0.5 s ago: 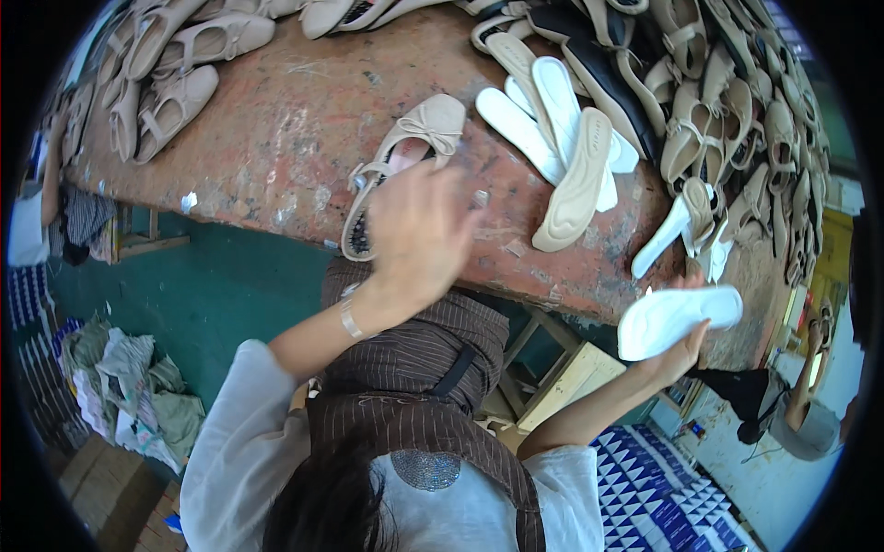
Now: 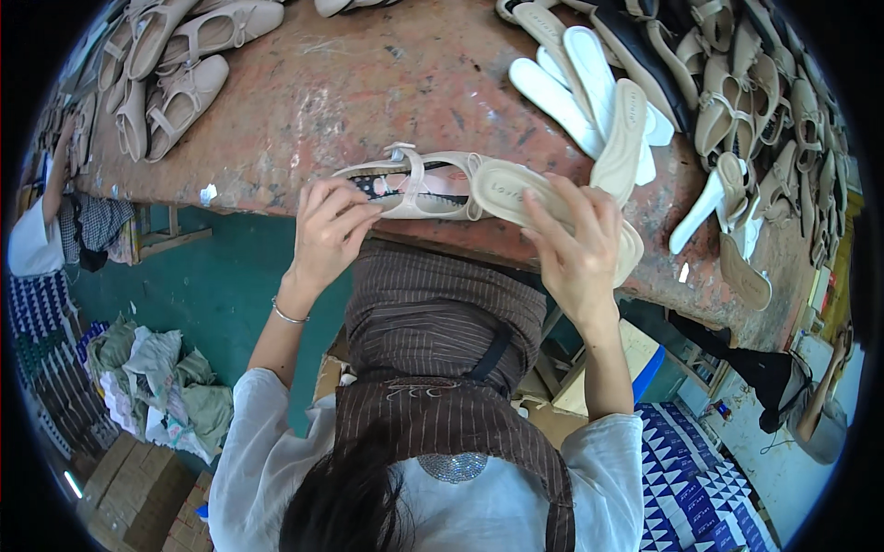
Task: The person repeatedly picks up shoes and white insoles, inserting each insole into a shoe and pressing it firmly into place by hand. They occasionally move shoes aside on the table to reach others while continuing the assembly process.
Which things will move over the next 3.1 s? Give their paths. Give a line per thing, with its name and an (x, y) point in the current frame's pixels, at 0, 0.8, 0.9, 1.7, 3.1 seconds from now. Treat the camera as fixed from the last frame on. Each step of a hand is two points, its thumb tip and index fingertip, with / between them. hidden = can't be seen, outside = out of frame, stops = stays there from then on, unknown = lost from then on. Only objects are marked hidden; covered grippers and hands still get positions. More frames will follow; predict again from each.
beige Mary Jane shoe with bow: (418, 186) (396, 181) (396, 181) (445, 192) (449, 184)
beige insole with white underside: (552, 210) (427, 195) (426, 195) (456, 167) (457, 175)
left hand: (370, 218)/(374, 204) (355, 184)/(337, 166) (353, 183)/(337, 167) (385, 229)/(373, 234) (483, 129)/(463, 118)
right hand: (537, 232)/(532, 195) (392, 207)/(385, 194) (391, 207)/(384, 194) (501, 171)/(514, 147) (488, 148)/(490, 144)

